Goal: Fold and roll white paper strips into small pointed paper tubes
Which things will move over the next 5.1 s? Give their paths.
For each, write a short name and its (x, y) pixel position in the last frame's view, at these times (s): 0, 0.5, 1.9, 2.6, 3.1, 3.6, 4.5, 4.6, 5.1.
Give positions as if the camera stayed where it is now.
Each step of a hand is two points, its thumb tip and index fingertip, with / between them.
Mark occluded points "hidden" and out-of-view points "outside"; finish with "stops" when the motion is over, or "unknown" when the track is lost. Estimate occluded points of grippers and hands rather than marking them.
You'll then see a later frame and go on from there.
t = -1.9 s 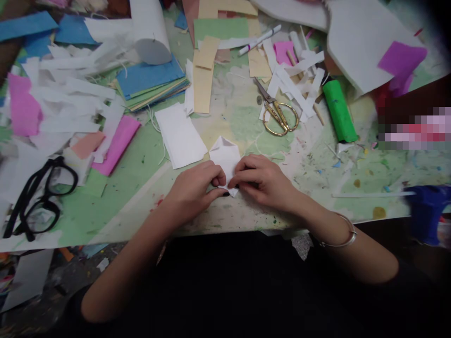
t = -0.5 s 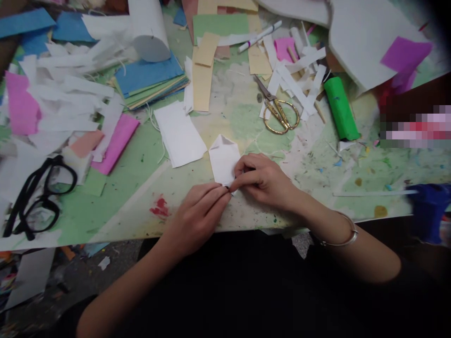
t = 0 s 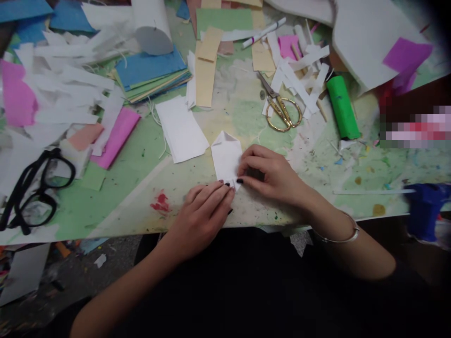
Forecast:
left hand: (227, 208)/(236, 193) (225, 209)/(236, 196) (239, 216)/(239, 191) (241, 227)/(239, 193) (233, 226)/(233, 191) (233, 225)/(232, 193) (203, 132)/(219, 126) (214, 126)/(228, 123) (225, 134)/(230, 136)
right hand: (242, 177)/(241, 178) (243, 176)/(243, 180) (242, 175)/(245, 172) (245, 181)/(241, 184) (252, 205)/(236, 193) (251, 204)/(239, 193) (226, 198)/(220, 190) (228, 194)/(218, 185) (235, 178)/(236, 180)

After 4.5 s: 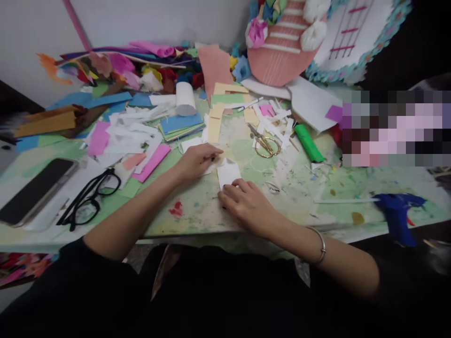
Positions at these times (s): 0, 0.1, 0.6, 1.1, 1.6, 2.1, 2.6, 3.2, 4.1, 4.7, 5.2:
white folded paper with pointed ends: (228, 175) (229, 174) (229, 174) (239, 139) (235, 149) (237, 156) (236, 164) (236, 164) (237, 160) (236, 161) (234, 154)
left hand: (212, 157)/(222, 154) (220, 154)/(229, 153) (227, 159)/(230, 161) (231, 163)/(228, 139) (227, 155)/(228, 150) (227, 157)/(230, 143) (219, 155)/(225, 137) (221, 161)/(212, 169) (220, 163)/(220, 165) (217, 160)/(222, 162) (216, 155)/(220, 158)
right hand: (227, 203)/(223, 198) (229, 200)/(222, 195) (234, 187)/(235, 189) (260, 135)/(263, 135) (256, 147)/(254, 140) (253, 152)/(251, 150) (255, 159)/(249, 162) (258, 160)/(249, 159) (255, 162)/(249, 156) (257, 156)/(253, 158) (253, 156)/(247, 142)

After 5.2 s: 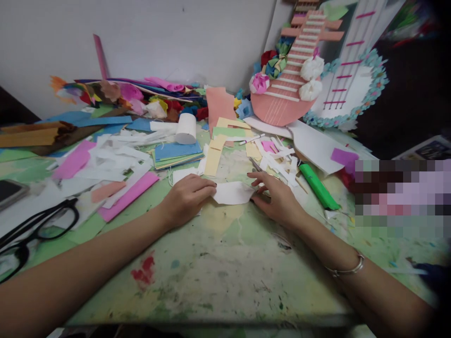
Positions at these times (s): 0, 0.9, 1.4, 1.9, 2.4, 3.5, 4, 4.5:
left hand: (212, 193)/(216, 196) (210, 193)/(214, 193) (210, 193)/(219, 194) (210, 206)/(219, 204) (211, 206)/(218, 206) (216, 199)/(214, 204) stops
right hand: (256, 195)/(249, 179) (256, 190)/(248, 182) (255, 196)/(250, 201) (254, 199)/(249, 203) (255, 201)/(251, 204) stops

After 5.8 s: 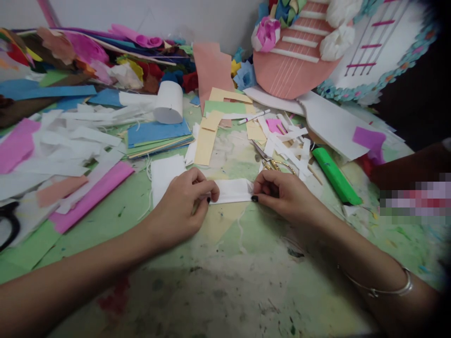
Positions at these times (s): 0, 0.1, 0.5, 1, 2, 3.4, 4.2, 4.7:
left hand: (204, 197)/(215, 202) (205, 197)/(216, 202) (215, 202)/(226, 205) (220, 206)/(232, 200) (214, 214)/(219, 207) (211, 217)/(238, 198) (200, 219)/(205, 215) (197, 223)/(197, 225)
right hand: (260, 197)/(255, 195) (259, 196)/(252, 197) (257, 196)/(246, 206) (258, 195)/(241, 202) (258, 198)/(247, 206) (254, 202)/(257, 211) (260, 207)/(265, 220) (264, 210)/(264, 219)

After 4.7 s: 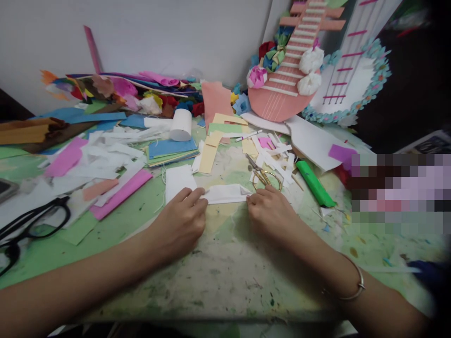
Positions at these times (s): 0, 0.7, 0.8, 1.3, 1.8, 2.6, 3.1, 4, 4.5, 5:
white folded paper with pointed ends: (226, 193) (226, 196) (225, 196) (225, 183) (224, 177) (235, 185) (228, 197) stops
left hand: (199, 216)/(199, 219) (245, 187)/(248, 188) (246, 193)/(249, 191) (245, 172)/(241, 165) (223, 161)/(216, 155) (214, 195)/(221, 173) (209, 194)/(212, 188) (205, 196)/(211, 195) (205, 197)/(213, 199) (208, 198)/(214, 202)
right hand: (253, 209)/(254, 218) (272, 185)/(261, 187) (271, 186)/(260, 187) (271, 181)/(258, 176) (242, 203)/(247, 198) (260, 186)/(256, 186) (253, 196)/(240, 195) (252, 194)/(245, 198) (253, 197)/(246, 199) (251, 199)/(245, 201)

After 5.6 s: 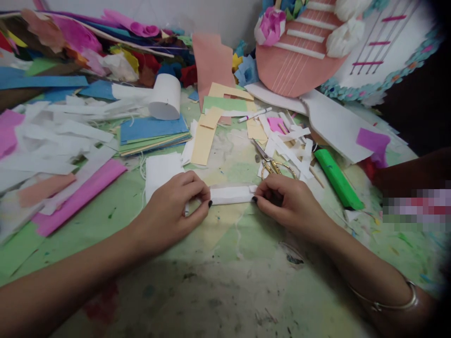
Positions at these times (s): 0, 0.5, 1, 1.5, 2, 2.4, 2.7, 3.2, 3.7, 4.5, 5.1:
left hand: (208, 199)/(206, 204) (207, 201)/(204, 204) (207, 200)/(204, 204) (206, 198)/(211, 202) (214, 203)/(230, 209) (215, 206)/(235, 206) (215, 206)/(235, 206) (203, 213)/(207, 214) (198, 213)/(208, 214) (207, 212)/(222, 207) (211, 213)/(224, 203)
right hand: (259, 198)/(260, 202) (259, 198)/(259, 202) (261, 198)/(257, 197) (260, 197)/(252, 197) (259, 198)/(244, 203) (258, 199)/(240, 207) (257, 199)/(243, 206) (262, 201)/(250, 202) (271, 199)/(255, 203) (264, 205)/(247, 208) (263, 201)/(250, 203)

